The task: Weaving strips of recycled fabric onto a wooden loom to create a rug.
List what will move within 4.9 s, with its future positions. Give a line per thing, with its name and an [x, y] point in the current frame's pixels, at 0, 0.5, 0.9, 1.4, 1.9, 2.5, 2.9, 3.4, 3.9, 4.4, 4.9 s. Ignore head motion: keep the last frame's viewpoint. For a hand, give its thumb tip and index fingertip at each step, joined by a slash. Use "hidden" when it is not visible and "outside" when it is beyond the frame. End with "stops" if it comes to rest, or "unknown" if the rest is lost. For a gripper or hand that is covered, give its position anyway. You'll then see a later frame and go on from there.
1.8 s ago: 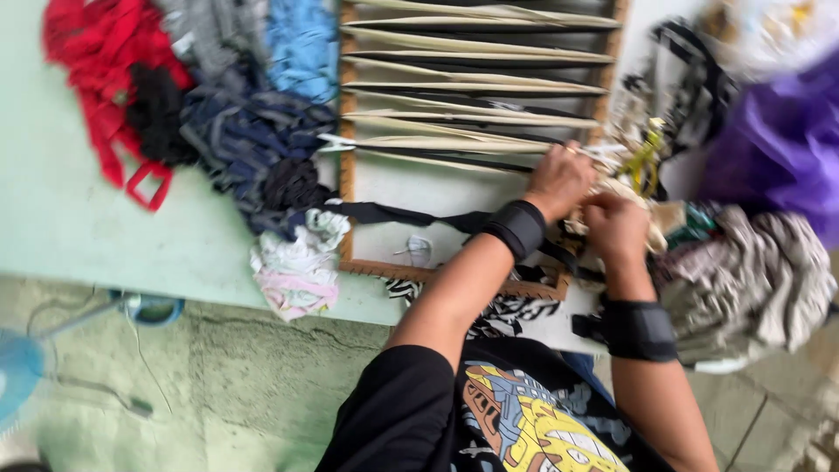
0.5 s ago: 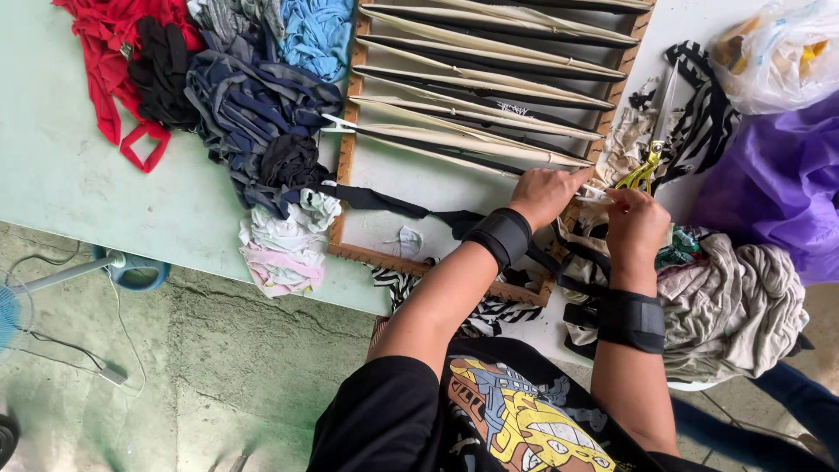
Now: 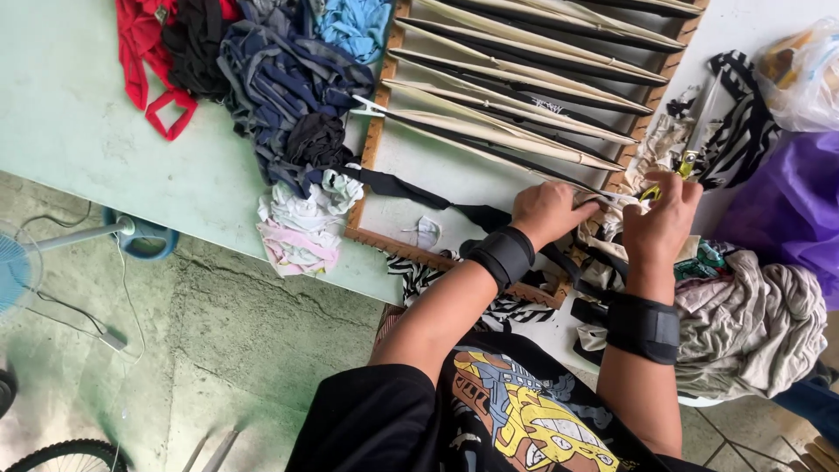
white clothespin: [620, 201] [579, 185] [594, 182] [580, 170] stops
black fabric strip: [452, 206] [465, 206] [498, 185] [496, 165] [454, 174] [421, 132] [407, 141] [359, 146] [353, 163] [369, 159] [429, 170]
cream fabric strip: [596, 233] [555, 223] [501, 201] [516, 193] [437, 201] [429, 178] [391, 171] [312, 160] [305, 146] [318, 126] [430, 145]
left hand: [593, 207]/[567, 201] [554, 204]/[551, 182] [444, 199]/[442, 195] [463, 182]/[463, 175] [399, 180]/[398, 162] [339, 127]/[331, 123] [299, 127]/[287, 123] [213, 130]/[198, 105] [182, 160]/[181, 144] [225, 128]/[215, 100] [387, 143]/[387, 132]
right hand: [636, 210]/[649, 179] [585, 198]/[571, 165] [583, 190]/[585, 158] [582, 193]/[585, 192] [471, 204]/[466, 194] [503, 214]/[511, 202] [439, 232]/[440, 227] [406, 152]/[393, 161] [409, 144]/[407, 151] [384, 141]/[382, 142] [371, 150]/[365, 156]

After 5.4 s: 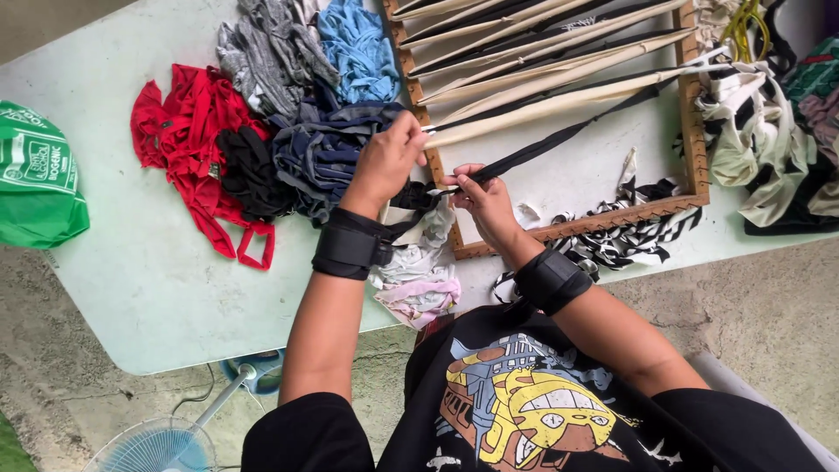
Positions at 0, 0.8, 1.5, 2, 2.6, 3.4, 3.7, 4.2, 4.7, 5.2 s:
black fabric strip: [511, 161] [497, 164] [491, 158] [491, 161] [481, 156] [487, 160] [472, 156] [430, 180] [434, 178] [447, 164]
cream fabric strip: [492, 126] [496, 150] [491, 143] [491, 144] [481, 141] [487, 147] [472, 146] [442, 162] [435, 166] [443, 159]
left hand: [430, 137]/[420, 137] [445, 159]/[438, 153] [441, 175]/[436, 167] [446, 183]/[433, 172] [433, 176]/[424, 161] [434, 180]/[429, 172] [424, 177]/[415, 167] [421, 183]/[416, 171] [439, 185]/[431, 161] [437, 171]/[427, 167]
right hand: [463, 176]/[459, 172] [444, 173]/[432, 183] [428, 190]/[421, 204] [413, 201]/[411, 212] [424, 194]/[424, 182] [450, 180]/[445, 174] [451, 181]/[456, 176] [451, 185]/[451, 179] [446, 182]/[444, 174] [459, 170]/[459, 160]

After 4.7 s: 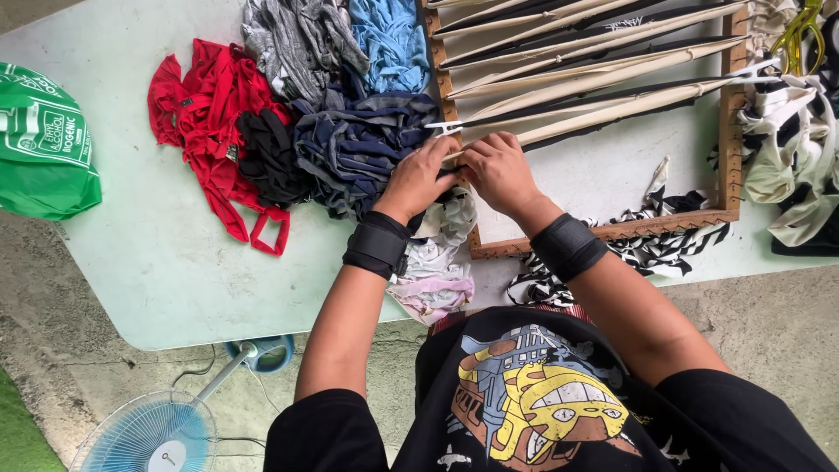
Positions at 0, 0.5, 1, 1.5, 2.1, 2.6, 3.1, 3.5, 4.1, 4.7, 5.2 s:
white clothespin: [444, 127] [444, 127] [444, 127] [444, 127] [444, 127] [444, 127] [444, 127] [444, 127] [453, 139] [451, 162] [459, 160]
black fabric strip: [452, 168] [466, 154] [466, 158] [464, 157] [463, 164] [465, 166] [464, 170] [468, 160] [460, 206] stops
cream fabric strip: [455, 156] [463, 149] [465, 152] [463, 151] [461, 157] [399, 225] [406, 221] [406, 221] [453, 197] stops
left hand: [458, 176]/[451, 150] [456, 161]/[446, 156] [459, 162]/[459, 152] [454, 156]/[448, 154] [445, 157]/[449, 157] [469, 175]/[460, 183] [478, 188]/[476, 196] [475, 187]/[476, 192] [443, 150]/[441, 136] [430, 159]/[440, 158] [439, 156]/[444, 155]
right hand: [465, 173]/[463, 164] [479, 161]/[479, 151] [478, 161]/[483, 157] [475, 159]/[476, 151] [471, 164]/[468, 156] [469, 159]/[466, 156] [463, 169]/[459, 155] [473, 159]/[466, 143] [475, 169]/[469, 153] [473, 160]/[476, 138] [477, 168]/[475, 140]

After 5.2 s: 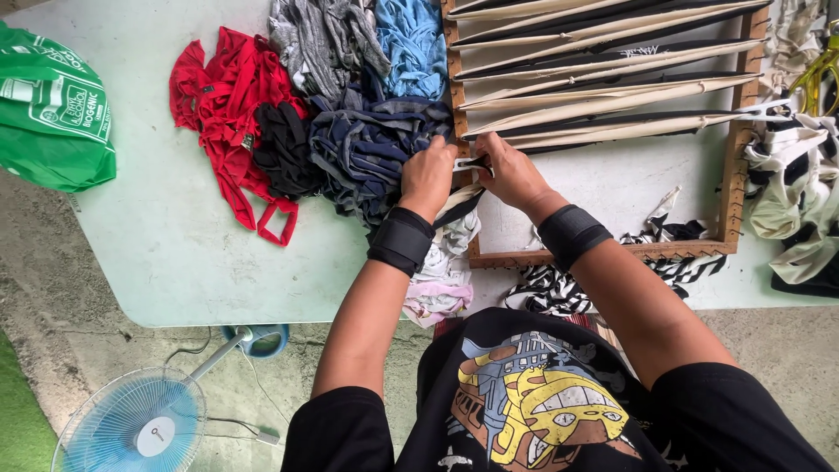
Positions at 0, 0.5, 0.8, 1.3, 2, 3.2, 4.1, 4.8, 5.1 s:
white clothespin: [463, 164] [451, 143] stops
black fabric strip: [460, 210] [472, 193] [487, 210] [519, 187] [475, 170] [415, 149] [512, 147] stops
cream fabric strip: [459, 198] [458, 186] [475, 206] [480, 191] [483, 168] [498, 169] [627, 188] stops
white fabric strip: hidden hidden hidden hidden hidden hidden hidden [734, 115] [656, 156]
bundle of white and black fabric scraps: [793, 181] [793, 181] [793, 181] [793, 181] [793, 181] [793, 181] [793, 181] [773, 135] [784, 167]
left hand: [443, 159]/[448, 159] [448, 210]/[443, 196] [473, 224]/[468, 199] [433, 219]/[422, 209] [430, 167]/[432, 162] [335, 149]/[331, 148] [556, 225]/[571, 167] [529, 208]/[524, 190] [601, 215]/[604, 163]
right hand: [480, 174]/[480, 146] [483, 190]/[470, 160] [515, 197]/[500, 191] [545, 161]/[552, 136] [542, 172]/[534, 136] [450, 201]/[440, 167] [615, 211]/[612, 211] [721, 156]/[737, 121] [627, 220]/[606, 190]

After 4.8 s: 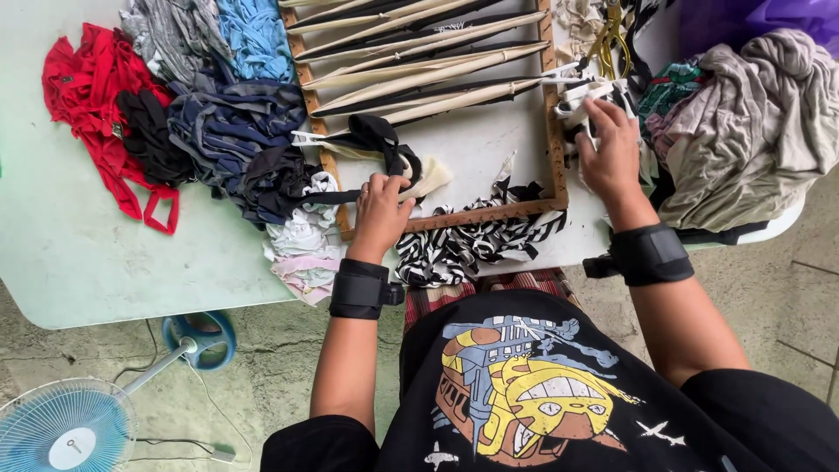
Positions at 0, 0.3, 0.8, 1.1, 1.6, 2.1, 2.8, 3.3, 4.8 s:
cream fabric strip: [427, 178] [427, 178] [427, 178] [427, 178] [427, 178] [427, 178] [427, 178] [427, 178] [418, 197]
white fabric strip: [583, 97] [508, 140] [468, 143] [450, 147] [448, 175] [398, 191] [469, 183] [473, 187] [480, 186]
bundle of white and black fabric scraps: [603, 115] [607, 147] [612, 140] [594, 138] [602, 160] [459, 192] stops
left hand: [413, 203]/[405, 186] [469, 205]/[462, 154] [403, 172]/[402, 182] [372, 164]/[375, 178] [372, 172]/[368, 181] [422, 189]/[432, 175] [420, 194]/[416, 196] [428, 199]/[427, 201] [452, 195]/[450, 192]
right hand: [579, 137]/[586, 103] [486, 208]/[459, 181] [573, 157]/[572, 101] [602, 139]/[613, 122] [629, 154]/[635, 124] [451, 197]/[425, 155] [578, 162]/[586, 158] [438, 210]/[415, 183] [470, 209]/[474, 211]

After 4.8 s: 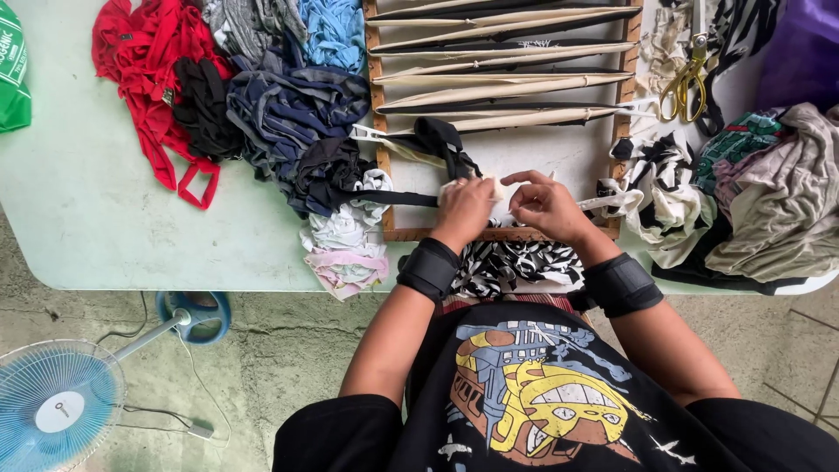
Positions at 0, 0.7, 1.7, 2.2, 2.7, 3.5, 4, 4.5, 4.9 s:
black fabric strip: [443, 142] [468, 147] [514, 153] [483, 161] [485, 154] [471, 155] stops
cream fabric strip: [496, 191] [566, 134] [565, 159] [567, 155] [569, 152] [592, 154] [519, 184] [513, 190] [536, 156]
left hand: [488, 196]/[487, 193] [452, 196]/[443, 186] [560, 221]/[560, 206] [437, 218]/[431, 220] [475, 182]/[471, 164] [573, 161]/[560, 156] [513, 193]/[510, 173] [506, 193]/[509, 177] [431, 180]/[419, 182]
right hand: [513, 212]/[516, 214] [662, 139]/[663, 143] [593, 168]/[589, 169] [621, 153]/[620, 154] [637, 159]/[633, 163] [610, 188]/[611, 185] [573, 167]/[564, 163] [532, 189]/[526, 191] [660, 137]/[659, 132]

